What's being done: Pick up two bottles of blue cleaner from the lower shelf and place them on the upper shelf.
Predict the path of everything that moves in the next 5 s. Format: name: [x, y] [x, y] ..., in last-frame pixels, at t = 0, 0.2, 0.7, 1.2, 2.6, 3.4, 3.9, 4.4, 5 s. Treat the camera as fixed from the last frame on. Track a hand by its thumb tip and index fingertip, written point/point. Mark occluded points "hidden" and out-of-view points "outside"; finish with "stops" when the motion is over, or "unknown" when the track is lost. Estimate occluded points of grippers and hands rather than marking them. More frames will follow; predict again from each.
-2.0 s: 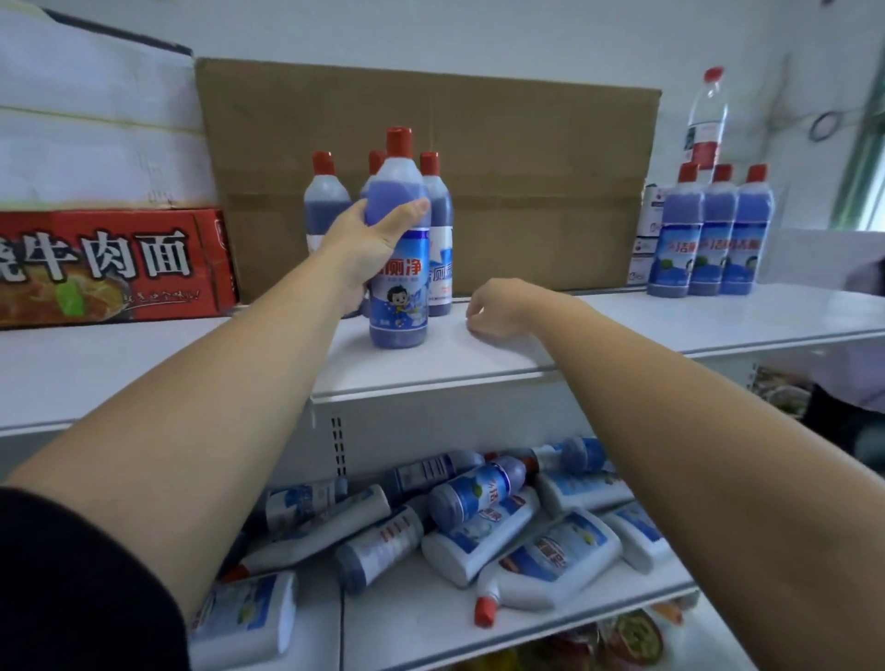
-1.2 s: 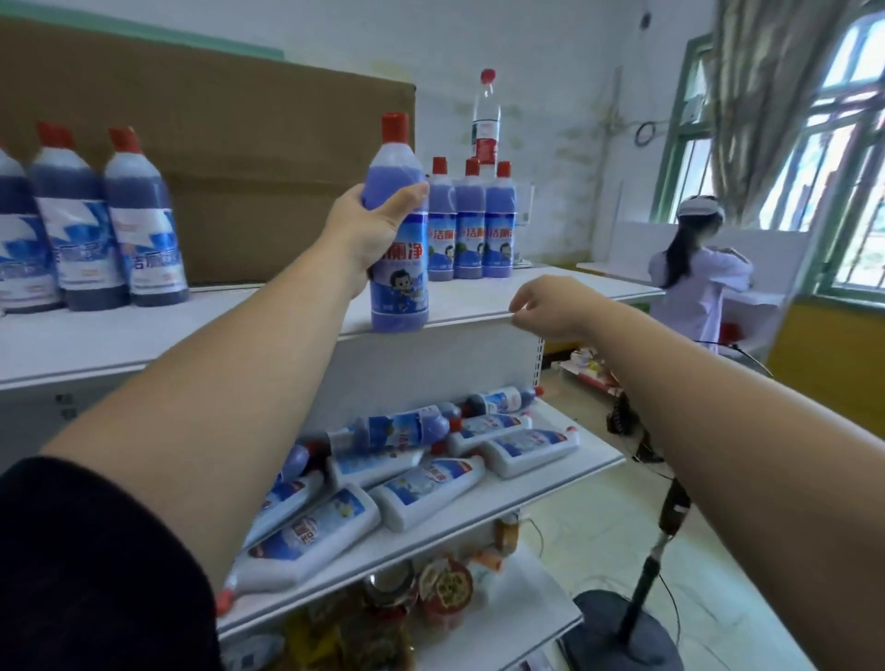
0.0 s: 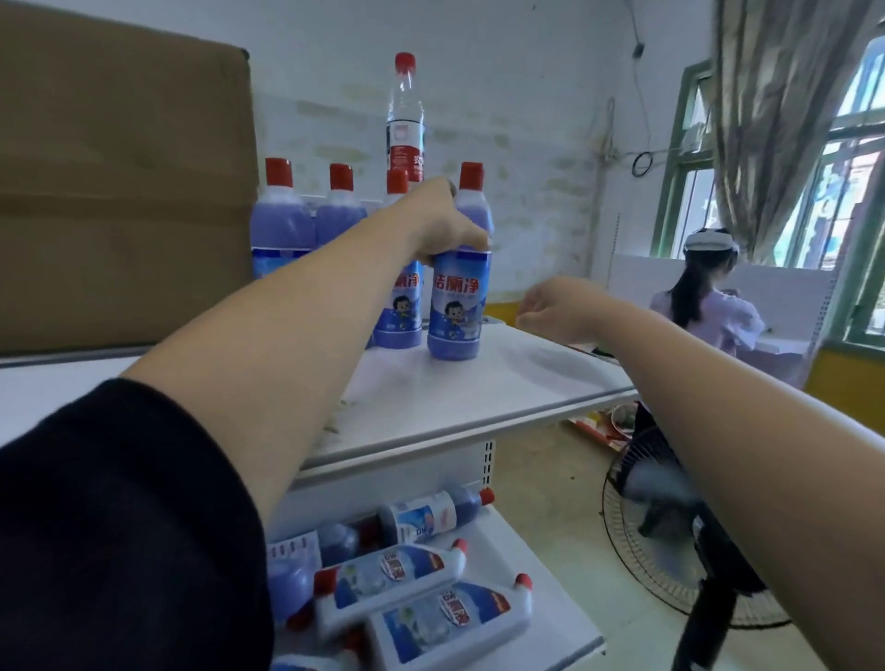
left hand: [495, 244]/[469, 214] [503, 236]/[468, 223] [481, 235]/[448, 211] [457, 269]/[448, 259] unknown
right hand: [521, 315]/[519, 319] [517, 315]/[515, 318] [514, 315]/[511, 319] [501, 331]/[493, 328] unknown

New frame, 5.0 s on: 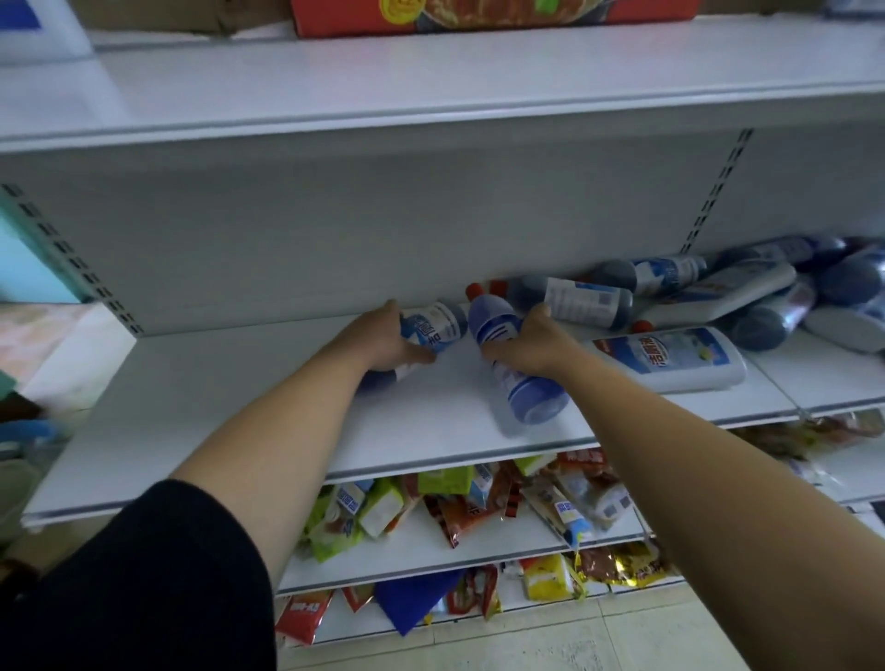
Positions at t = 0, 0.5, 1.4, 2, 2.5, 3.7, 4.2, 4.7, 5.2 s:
dark blue cleaner bottle with white label: [415, 336] [447, 334] [603, 388] [661, 426] [741, 318] outside outside outside outside
light blue cleaner bottle with cartoon label: [513, 357] [569, 330] [861, 319] [803, 381] outside outside outside outside outside
left hand: [437, 360]/[405, 327] [483, 355]/[445, 327] [636, 451]/[587, 371] [666, 493]/[606, 346] unknown
right hand: [484, 347]/[529, 314] [539, 323]/[545, 327] [822, 292]/[812, 299] [789, 376]/[687, 364] outside/[737, 325] outside unknown

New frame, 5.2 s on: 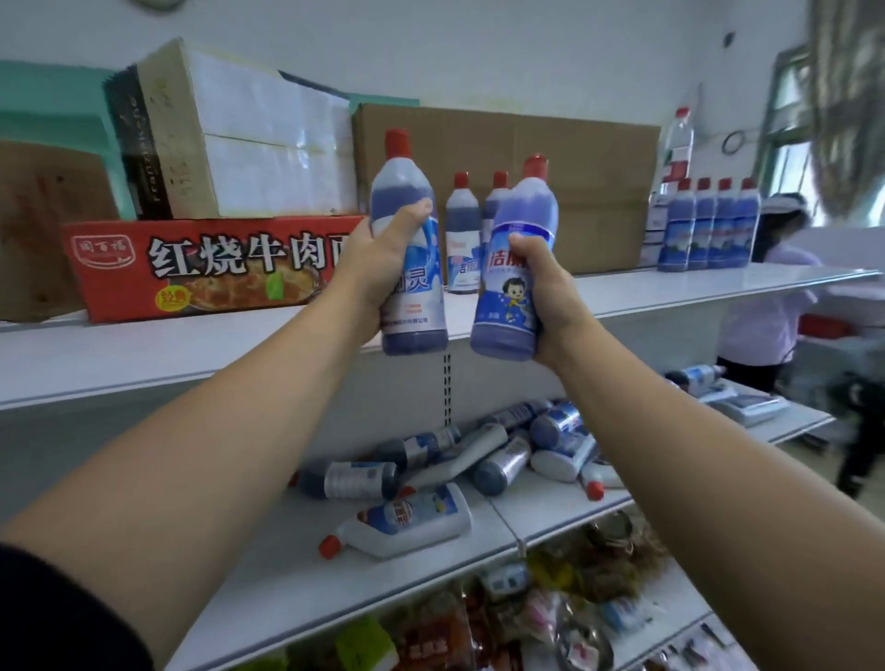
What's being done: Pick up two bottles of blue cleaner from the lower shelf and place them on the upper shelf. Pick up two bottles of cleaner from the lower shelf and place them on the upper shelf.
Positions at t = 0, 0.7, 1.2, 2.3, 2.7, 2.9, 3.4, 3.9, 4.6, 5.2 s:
dark blue cleaner bottle with white label: [408, 249] [577, 220] [576, 233] [558, 233] stops
light blue cleaner bottle with cartoon label: [516, 264] [684, 225] [653, 210] [715, 218] [762, 219] [770, 221] [717, 227] [704, 228] stops
left hand: [431, 212]/[429, 229] [617, 192]/[579, 196] [620, 223]/[573, 209] [622, 249]/[589, 245] [710, 276]/[680, 290] [723, 278]/[686, 285] [697, 267]/[662, 273] [702, 264]/[676, 278] [705, 283]/[669, 291] [628, 413]/[565, 425]
right hand: [497, 244]/[486, 256] [673, 213]/[667, 222] [641, 200]/[635, 209] [714, 210]/[695, 215] [757, 214]/[742, 216] [764, 218]/[753, 217] [714, 227]/[708, 224] [706, 229]/[704, 221] [694, 272]/[688, 269] [604, 366]/[577, 364]

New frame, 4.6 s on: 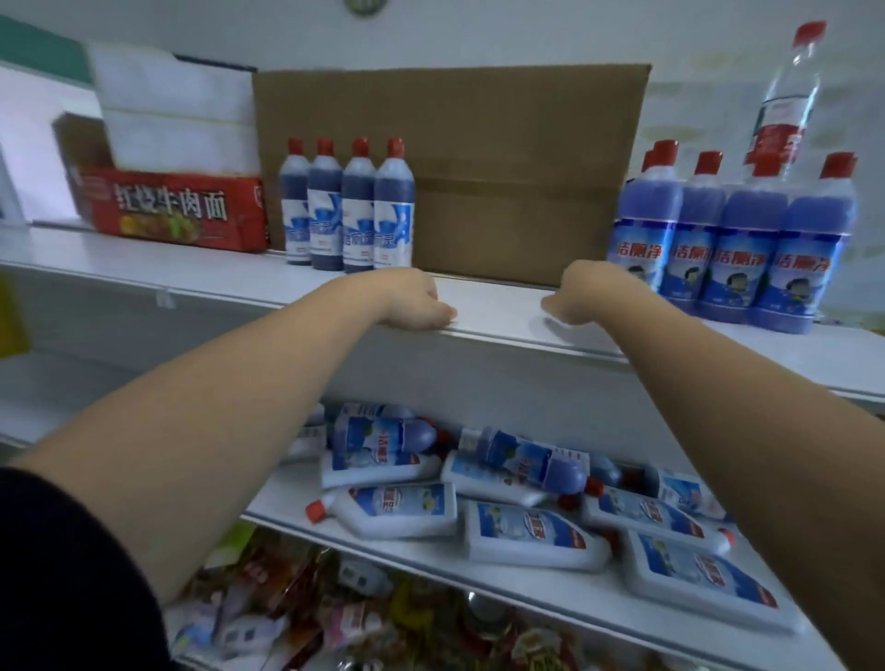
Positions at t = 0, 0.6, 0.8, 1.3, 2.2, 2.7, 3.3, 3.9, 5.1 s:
dark blue cleaner bottle with white label: hidden [236, 392] [236, 392] [236, 392] [263, 419] [212, 384] [154, 402] [81, 339] outside
white angled-neck cleaner bottle: [173, 440] [173, 440] [173, 440] [173, 440] [154, 429] [130, 430] [14, 396] outside outside
left hand: [458, 307]/[435, 309] outside outside outside/[3, 378] [235, 383]/[231, 405] [160, 361]/[158, 360] [76, 366]/[83, 388] outside outside
right hand: [546, 299]/[573, 297] [99, 331]/[147, 332] [4, 363]/[54, 359] [112, 383]/[138, 384] [158, 441]/[196, 425] [142, 439]/[180, 429] [75, 390]/[113, 393] outside outside

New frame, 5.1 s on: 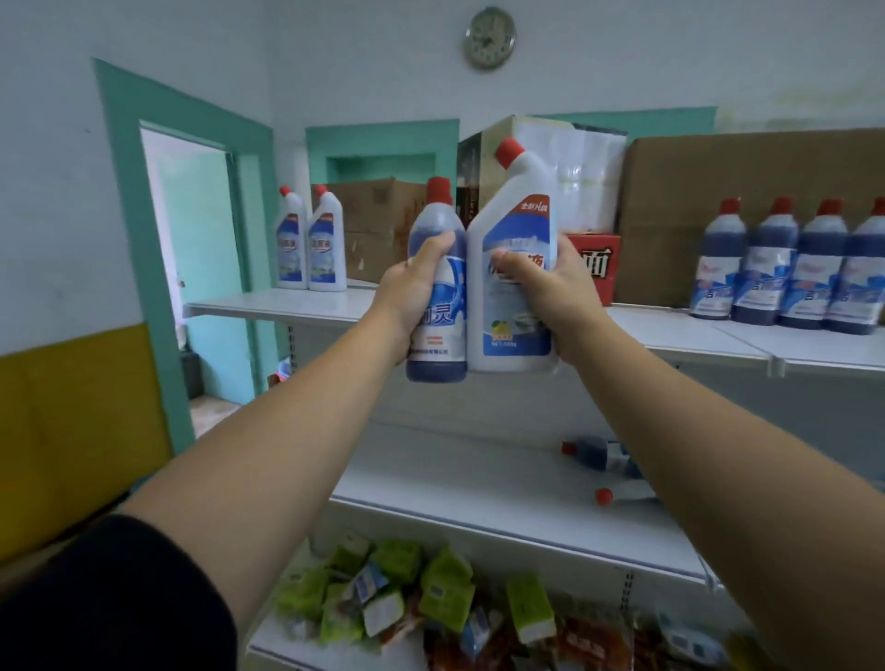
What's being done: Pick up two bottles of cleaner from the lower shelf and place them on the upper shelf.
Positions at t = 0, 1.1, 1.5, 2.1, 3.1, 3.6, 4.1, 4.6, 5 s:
dark blue cleaner bottle with white label: [437, 286] [291, 244] [292, 246] [295, 245] [452, 254] [712, 268] [752, 251] [732, 265] [734, 264]
white angled-neck cleaner bottle: [513, 270] [364, 244] [358, 243] [358, 243] [361, 258] stops
left hand: [458, 240]/[459, 268] [299, 217]/[301, 230] [302, 222]/[307, 233] [302, 225]/[306, 233] [473, 234]/[476, 246] [763, 241]/[742, 242] [810, 220]/[752, 229] [776, 243]/[721, 237] [767, 249]/[724, 240]
right hand: [492, 251]/[512, 237] [353, 241]/[367, 234] [348, 242]/[360, 234] [349, 257]/[363, 264] [534, 319]/[542, 322] [847, 372]/[850, 367] outside [851, 304]/[845, 312] [824, 310]/[817, 315]

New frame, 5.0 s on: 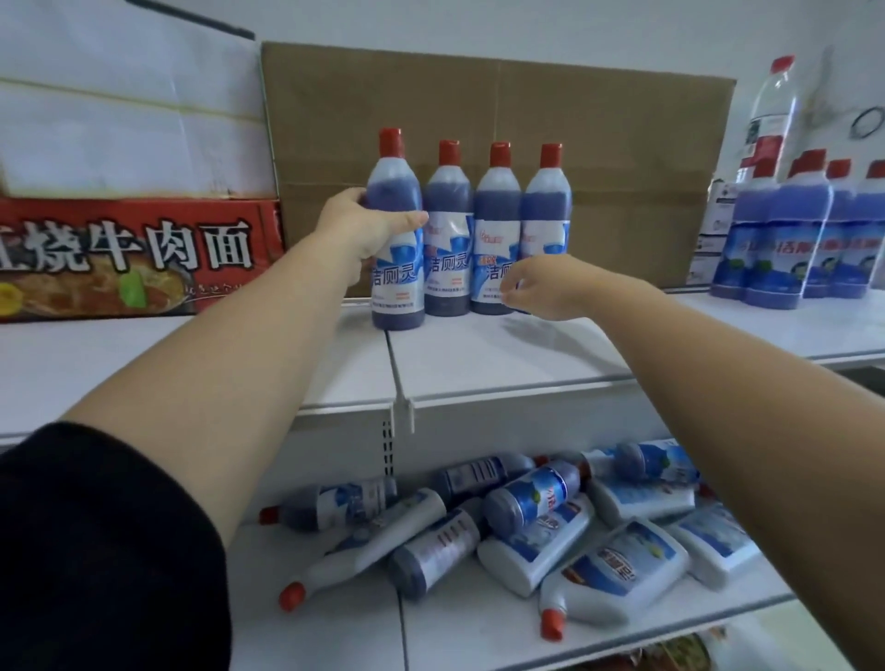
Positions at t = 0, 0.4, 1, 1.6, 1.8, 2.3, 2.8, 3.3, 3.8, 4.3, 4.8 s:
dark blue cleaner bottle with white label: [396, 238] [398, 260] stops
dark blue cleaner bottle with white label: [335, 504] [335, 504] [335, 504] [335, 504] [335, 504] [333, 506] [333, 490] [193, 479] [114, 607] [181, 651] [181, 489]
white angled-neck cleaner bottle: [366, 544] [366, 544] [366, 544] [366, 544] [366, 544] [365, 553] [367, 556] [330, 537] [382, 611] outside [539, 524]
left hand: [428, 213]/[388, 202] [418, 255]/[388, 255] [418, 387]/[417, 393] [322, 579]/[325, 546] [284, 559]/[291, 551] [322, 506]/[321, 519] [326, 479]/[329, 489] [174, 450]/[138, 460] [55, 582]/[47, 583] [225, 664]/[211, 642] unknown
right hand: [505, 292]/[504, 297] [511, 302]/[510, 308] [530, 371]/[507, 366] [471, 560]/[436, 526] [427, 561]/[421, 557] [360, 548]/[366, 513] [354, 588]/[369, 527] [340, 548]/[343, 501] [369, 670]/[403, 593] outside/[422, 598] [489, 511]/[489, 410]

